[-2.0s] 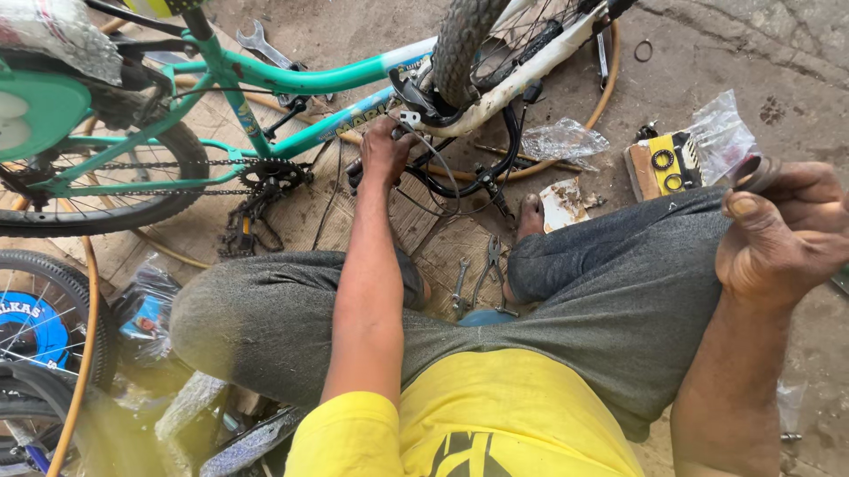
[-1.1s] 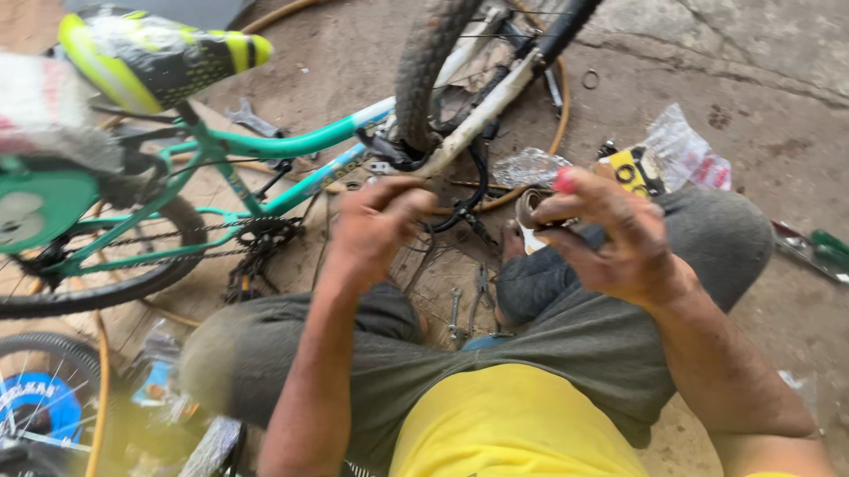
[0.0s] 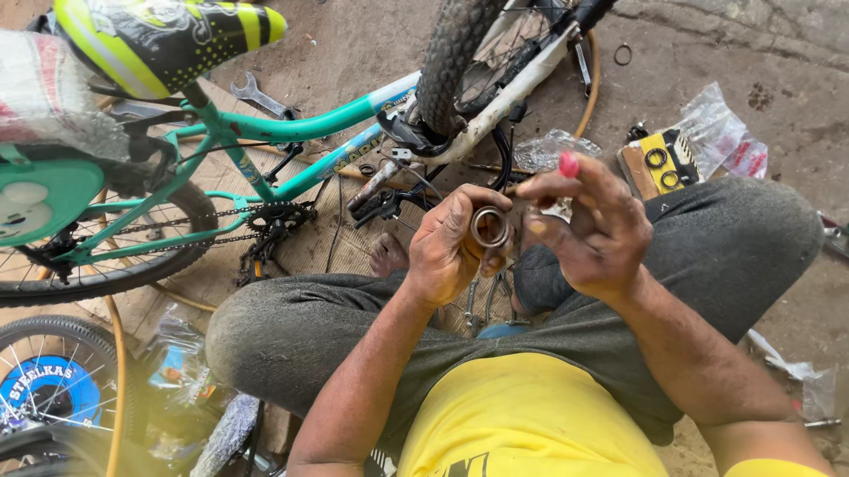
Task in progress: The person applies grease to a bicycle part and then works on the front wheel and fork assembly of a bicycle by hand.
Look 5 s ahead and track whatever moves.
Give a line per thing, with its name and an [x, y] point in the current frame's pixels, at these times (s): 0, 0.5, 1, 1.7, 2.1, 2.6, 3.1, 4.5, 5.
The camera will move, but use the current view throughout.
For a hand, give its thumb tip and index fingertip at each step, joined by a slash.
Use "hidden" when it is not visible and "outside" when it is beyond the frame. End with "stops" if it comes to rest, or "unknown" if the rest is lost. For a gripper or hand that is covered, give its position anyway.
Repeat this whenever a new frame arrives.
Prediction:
steel bearing cup: [490, 227] [489, 225] [484, 192] [478, 199] [471, 203] [474, 197] [471, 207] [466, 194] [461, 195]
left hand: [452, 196]/[502, 206] [461, 198]/[494, 212] [457, 203]/[478, 165] [469, 225]/[460, 180] [440, 201]/[458, 170] [458, 213]/[457, 175] [440, 206]/[451, 179] [474, 219]/[451, 176] [439, 203]/[444, 173]
right hand: [535, 224]/[571, 158] [488, 211]/[513, 130] [516, 207]/[523, 161] [517, 217]/[505, 200] [507, 216]/[495, 190] [508, 224]/[525, 182] [501, 213]/[490, 182] [512, 195]/[484, 188] [506, 217]/[497, 187]

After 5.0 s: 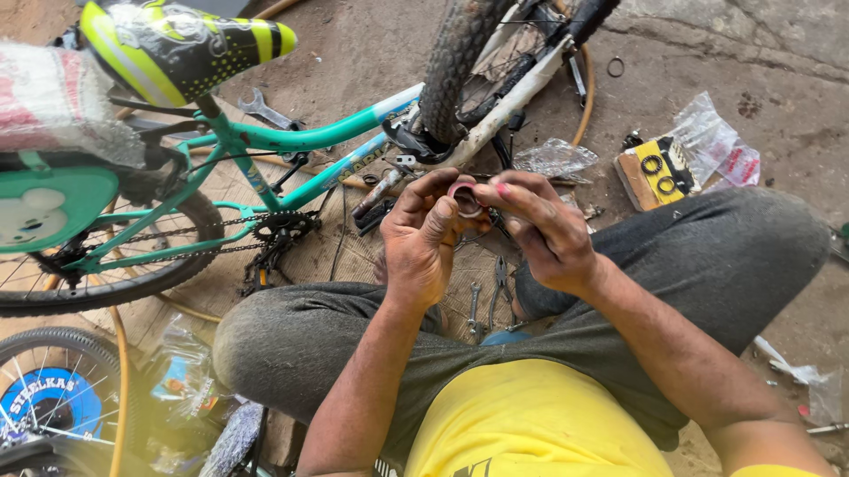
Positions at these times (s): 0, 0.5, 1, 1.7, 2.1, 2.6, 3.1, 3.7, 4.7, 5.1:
steel bearing cup: [466, 199] [465, 198] [462, 193] [476, 192] [482, 204] [529, 208] [611, 197] [651, 192] stops
left hand: [445, 206]/[449, 178] [453, 213]/[445, 180] [451, 212]/[440, 170] [453, 211]/[453, 182] [448, 199]/[466, 180] [483, 206]/[490, 172] [297, 149]/[318, 151] [298, 133]/[308, 141] [308, 129]/[315, 131] [320, 127]/[324, 125]
right hand: [509, 220]/[502, 189] [507, 228]/[502, 203] [503, 241]/[490, 209] [512, 219]/[505, 196] [541, 223]/[575, 173] [515, 227]/[551, 181] [753, 231]/[844, 214] [640, 199]/[661, 162] [672, 257]/[658, 235] [662, 261]/[655, 244]

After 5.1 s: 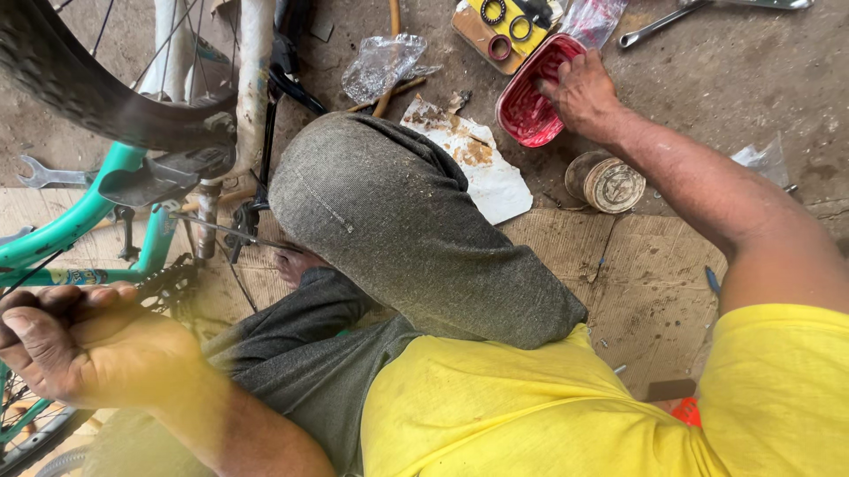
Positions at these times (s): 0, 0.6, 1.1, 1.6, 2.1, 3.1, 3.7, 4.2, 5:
left hand: [20, 325]/[30, 310] [24, 317]/[42, 304] [19, 313]/[28, 302] [29, 317]/[37, 306] [43, 304]/[50, 299] [58, 300]/[66, 290] [63, 296]/[78, 293] [43, 308]/[41, 306] outside
right hand: [564, 100]/[550, 82] [565, 103]/[550, 92] [589, 117]/[568, 70] [556, 145]/[554, 92] [576, 77]/[572, 62] [610, 88]/[575, 63] [602, 78]/[588, 70] [628, 54]/[601, 65] [205, 226]/[150, 246]

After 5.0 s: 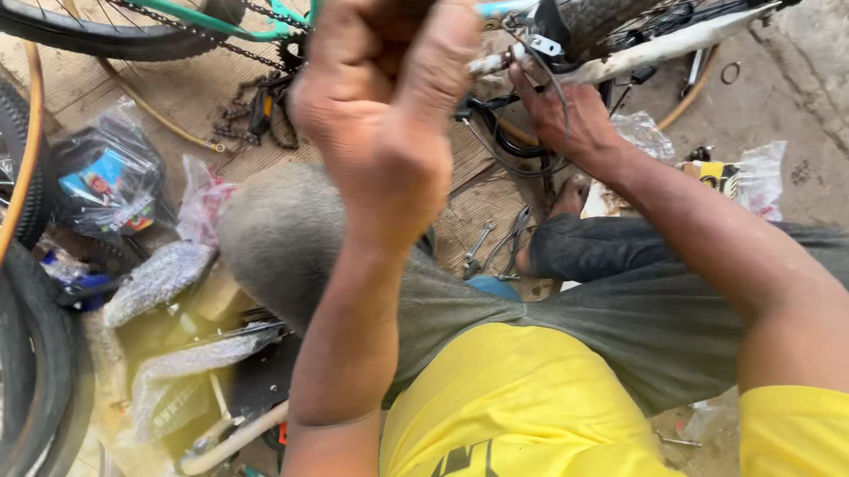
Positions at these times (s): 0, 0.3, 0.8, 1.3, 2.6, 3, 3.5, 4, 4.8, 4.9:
left hand: [453, 18]/[439, 22] [439, 24]/[427, 21] [422, 30]/[405, 29] [444, 31]/[423, 27] [500, 44]/[479, 29] [510, 39]/[485, 36] [520, 38]/[496, 39] [526, 28]/[511, 22] [535, 8]/outside [529, 2]/outside
right hand: [542, 97]/[509, 56] [512, 94]/[507, 76] [516, 123]/[510, 104] [533, 92]/[519, 81] [459, 94]/[469, 47] [534, 130]/[542, 123] [543, 121]/[548, 124] [519, 99]/[514, 86] [519, 104]/[513, 84] [512, 115]/[514, 87]

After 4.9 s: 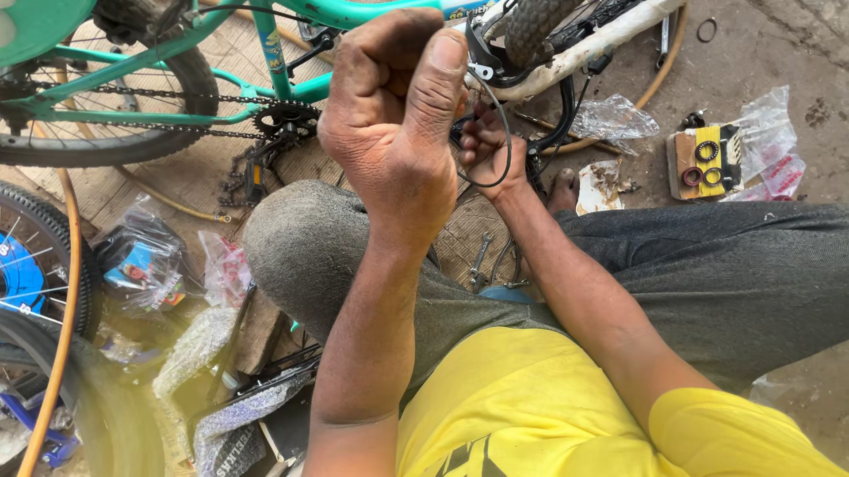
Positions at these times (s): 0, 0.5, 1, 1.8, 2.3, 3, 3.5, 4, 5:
thin dark metal bearing ring: [712, 176] [712, 176] [712, 176] [736, 217] outside outside outside outside outside
left hand: [446, 50]/[435, 43] [462, 35]/[457, 31] [690, 61]/[697, 24] [766, 176]/[772, 159] outside outside outside outside outside
right hand: [483, 128]/[479, 102] [472, 155]/[470, 123] outside [730, 227]/[744, 189] [832, 281]/outside [755, 345]/[750, 309] [732, 315]/[715, 296] [706, 317]/[707, 317] outside

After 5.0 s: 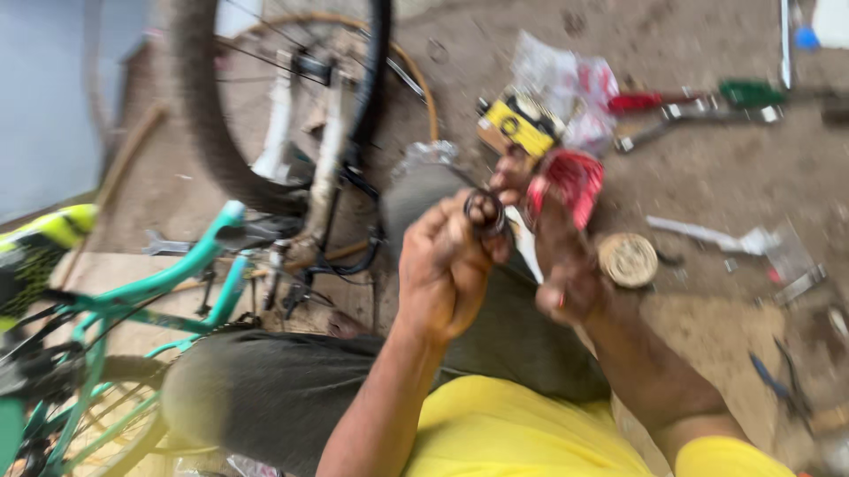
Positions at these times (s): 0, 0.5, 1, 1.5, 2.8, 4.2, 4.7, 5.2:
thin dark metal bearing ring: [483, 211] [359, 285] [332, 288] [324, 292] [323, 285] [323, 278] [362, 272] hidden
left hand: [453, 222]/[479, 214] [332, 285]/[366, 272] [316, 295]/[342, 284] [297, 296]/[329, 296] [292, 292]/[323, 283] [324, 295]/[326, 281] [375, 286]/[369, 284] [240, 246]/[269, 239]
right hand: [555, 305]/[541, 183] [427, 356]/[377, 246] [394, 352]/[343, 258] [414, 306]/[352, 249] [383, 350]/[353, 262] [382, 348]/[371, 286] [375, 289]/[360, 260] [566, 123]/[605, 72]

